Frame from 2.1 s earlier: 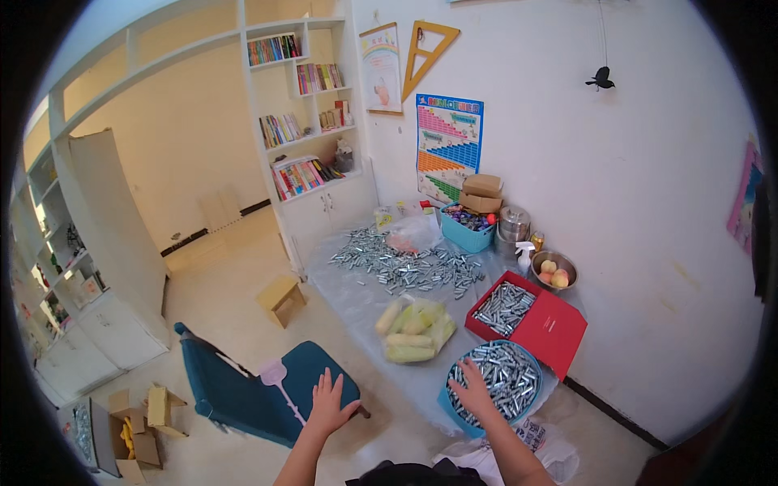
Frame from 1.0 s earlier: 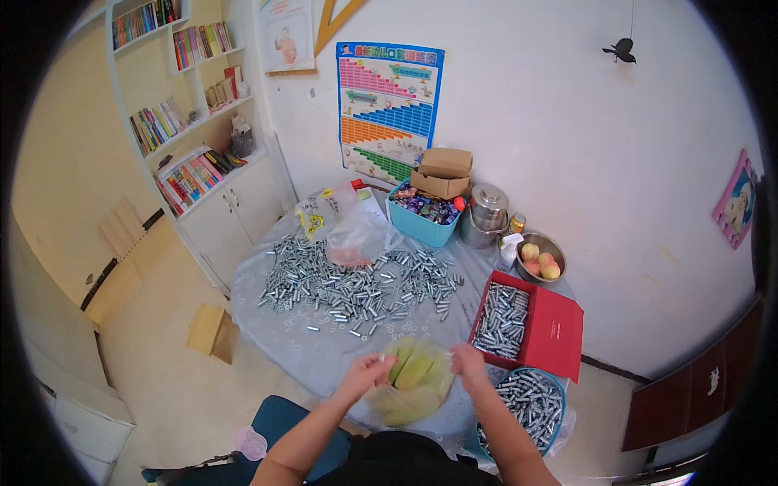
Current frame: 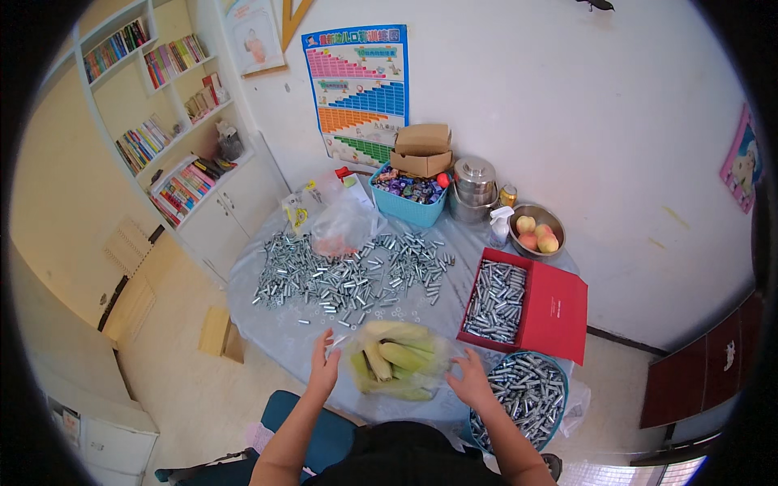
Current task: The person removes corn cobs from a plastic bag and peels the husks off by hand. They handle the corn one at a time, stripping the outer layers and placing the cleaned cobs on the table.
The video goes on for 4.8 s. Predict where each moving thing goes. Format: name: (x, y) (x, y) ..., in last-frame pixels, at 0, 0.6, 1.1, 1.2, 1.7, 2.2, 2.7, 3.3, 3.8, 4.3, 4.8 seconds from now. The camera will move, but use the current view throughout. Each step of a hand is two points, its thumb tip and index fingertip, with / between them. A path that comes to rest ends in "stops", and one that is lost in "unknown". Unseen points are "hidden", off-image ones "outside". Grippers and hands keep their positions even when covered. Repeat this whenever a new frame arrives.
clear plastic bag: (396, 362) (400, 360) (404, 358) (397, 356) (399, 349) (401, 341) (403, 340) (402, 342) (403, 350) (400, 360) (400, 352)
left hand: (343, 352)/(330, 332) (361, 365)/(356, 369) (364, 359)/(360, 369) (352, 341)/(349, 352) (372, 293)/(378, 302) (373, 349)/(363, 339) (367, 346)/(363, 344) (372, 376)/(367, 371) (394, 304)/(376, 288) (385, 313)/(374, 313) (380, 341)/(370, 337)
right hand: (449, 376)/(458, 358) (424, 400)/(437, 391) (439, 392)/(438, 399) (439, 393)/(436, 401) (457, 347)/(453, 351) (452, 339)/(451, 344) (446, 344)/(455, 342) (450, 361)/(450, 364) (435, 387)/(441, 388) (423, 405)/(431, 406) (425, 312)/(436, 299)

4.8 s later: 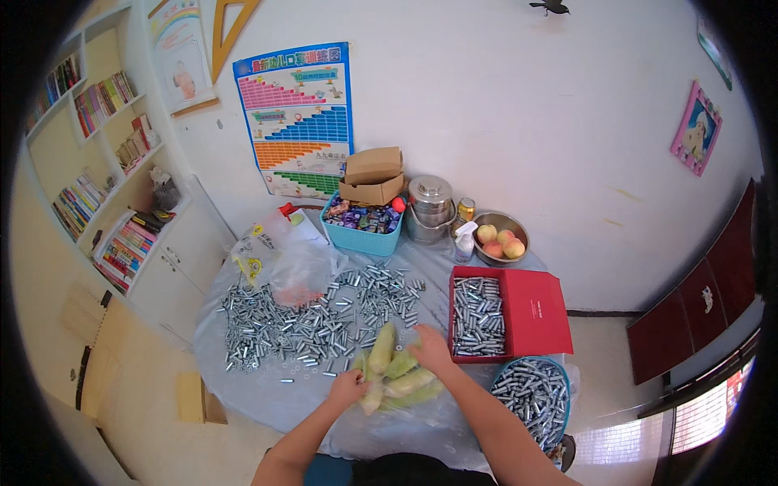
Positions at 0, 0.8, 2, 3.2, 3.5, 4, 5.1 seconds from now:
clear plastic bag: (396, 391) (393, 396) (399, 415) (405, 417) (406, 417) (402, 416) (416, 423)
green corn cob: (402, 362) (402, 362) (417, 372) (391, 364) stops
green corn cob: hidden hidden hidden (380, 403) (381, 403) (385, 408) (416, 346)
left hand: (371, 383)/(359, 382) (348, 351)/(352, 365) (361, 392)/(369, 396) (351, 404)/(359, 409) (352, 406)/(361, 411) (342, 405)/(350, 409) (369, 425)/(373, 414)
right hand: (409, 345)/(417, 329) (390, 377)/(393, 356) (403, 388)/(408, 380) (378, 403)/(395, 389) (376, 407)/(391, 391) (396, 413)/(405, 393) (421, 400)/(422, 388)

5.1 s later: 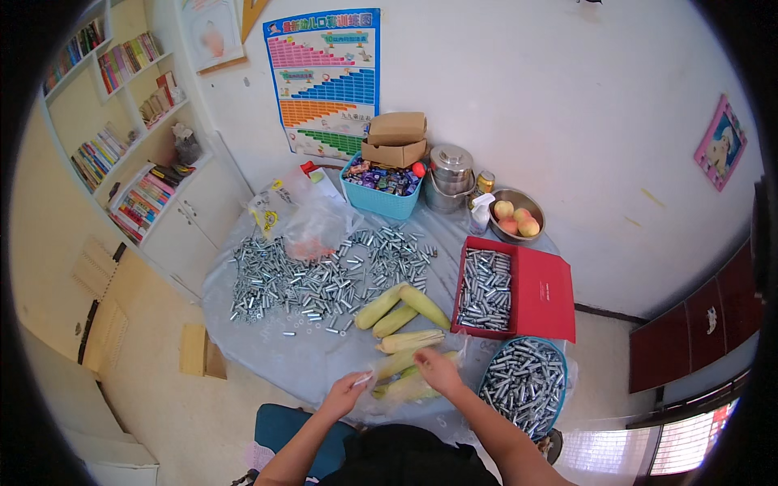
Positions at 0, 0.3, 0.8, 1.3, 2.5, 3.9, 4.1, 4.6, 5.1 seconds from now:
clear plastic bag: (411, 389) (414, 395) (418, 397) (416, 398) (410, 400) (406, 406) (407, 408) (395, 396) (387, 397)
corn cob with pale husk and yellow kernels: (396, 363) (396, 363) (396, 363) (396, 363) (396, 363) (396, 363) (396, 363) (388, 380) (393, 389)
pale yellow-green corn cob: hidden (413, 409) (413, 409) (413, 414) (445, 361) (401, 337) stops
long green corn cob: hidden (399, 391) (396, 392) (397, 397) (460, 338) (420, 345) (437, 345) stops
left hand: (364, 385)/(369, 375) (371, 391)/(374, 376) (374, 397)/(377, 383) (373, 398)/(374, 381) (352, 402)/(368, 386) (364, 388)/(358, 363) (364, 382)/(357, 356) (358, 388)/(354, 352) (347, 390)/(347, 358)
right hand: (419, 366)/(421, 355) (424, 395)/(426, 382) (424, 402)/(406, 383) (426, 413)/(406, 386) (436, 377)/(470, 334) (425, 354)/(433, 344) (410, 384)/(407, 370) (390, 379)/(383, 366) (405, 394)/(397, 372)

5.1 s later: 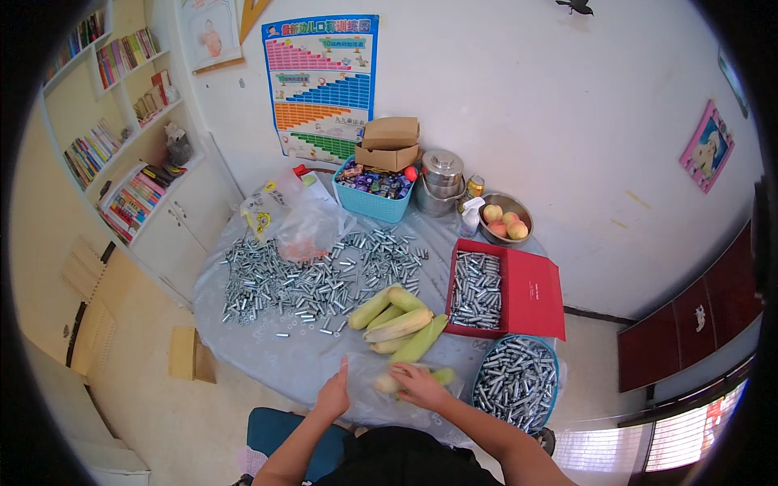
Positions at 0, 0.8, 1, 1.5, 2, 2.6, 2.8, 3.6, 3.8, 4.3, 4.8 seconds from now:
clear plastic bag: (383, 396) (387, 393) (395, 408) stops
corn cob with pale husk and yellow kernels: (399, 380) (419, 325) (412, 336) (403, 374) (402, 383) (397, 386) (397, 380) (390, 356) (388, 350) (376, 342) (396, 348)
left hand: (342, 391)/(342, 358) (347, 391)/(341, 363) (348, 374)/(332, 352) (399, 386)/(394, 360) (397, 381)/(388, 360) (396, 381)/(388, 360) (401, 380)/(397, 361) (380, 350)/(384, 340) (370, 339)/(379, 335) (352, 330)/(360, 322) (379, 344)/(374, 330)
right hand: (400, 393)/(393, 372) (431, 319)/(429, 320) (427, 326)/(420, 328) (404, 365)/(397, 371) (405, 375)/(405, 364) (408, 369)/(409, 364) (414, 358)/(409, 360) (435, 358)/(427, 358) (444, 361)/(437, 359) (447, 375)/(440, 379) (439, 350)/(441, 335)

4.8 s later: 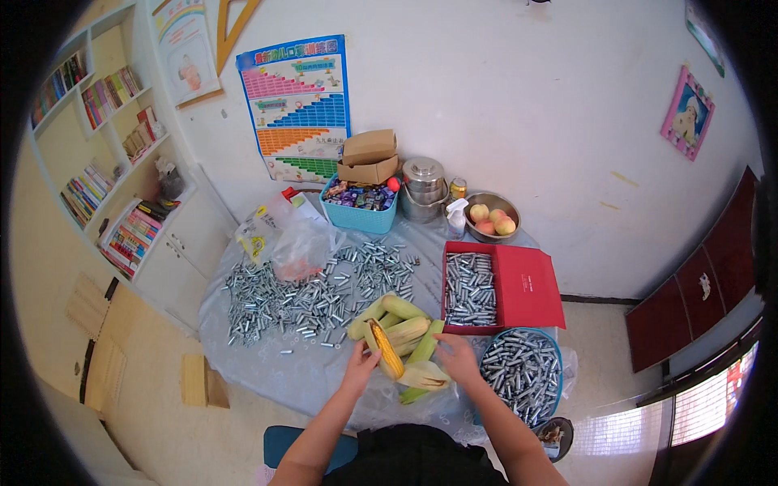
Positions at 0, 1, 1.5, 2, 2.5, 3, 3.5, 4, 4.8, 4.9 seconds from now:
corn cob with pale husk and yellow kernels: (385, 350) (400, 358) (405, 360) (407, 357) (406, 359) (399, 355) (385, 351) (398, 357) (391, 347) (392, 347)
left hand: (378, 351)/(372, 338) (401, 361)/(396, 342) (398, 359)/(400, 349) (394, 353)/(398, 349) (394, 357)/(398, 347) (402, 359)/(396, 342) (380, 352)/(377, 338) (397, 358)/(393, 339) (382, 347)/(381, 337) (382, 345)/(383, 339)
right hand: (437, 350)/(437, 336) (407, 346)/(407, 337) (413, 341)/(414, 339) (415, 338)/(415, 337) (417, 341)/(419, 338) (423, 334)/(420, 336) (446, 337)/(442, 336) (402, 341)/(401, 334) (437, 339)/(446, 329) (434, 337)/(447, 323)

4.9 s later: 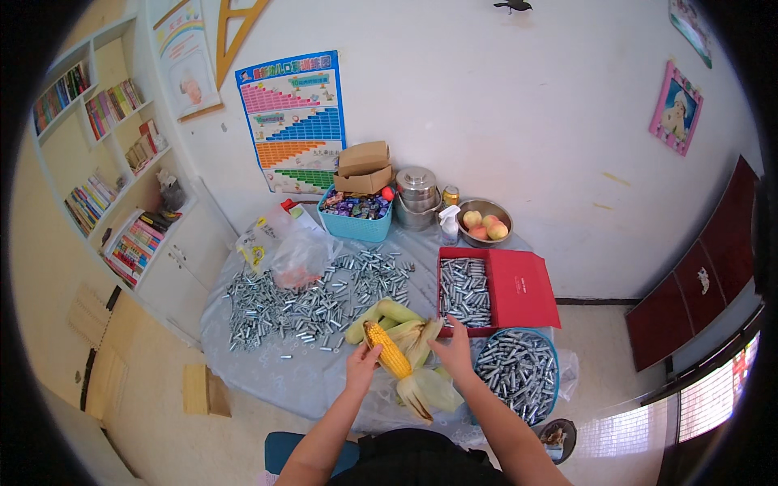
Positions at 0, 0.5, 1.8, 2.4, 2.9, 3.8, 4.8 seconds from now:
corn cob with pale husk and yellow kernels: (388, 349) (408, 349) (407, 358) (405, 361) (425, 351) (417, 359) (439, 358)
left hand: (378, 347)/(379, 341) (397, 349)/(399, 345) (396, 349)/(394, 350) (386, 346)/(389, 349) (387, 345)/(389, 341) (408, 352)/(407, 345) (362, 357)/(361, 359)
right hand: (429, 339)/(441, 325) (401, 368)/(415, 344) (400, 375)/(411, 351) (402, 371)/(409, 351) (416, 362)/(415, 349) (410, 374)/(413, 354) (437, 366)/(439, 348)

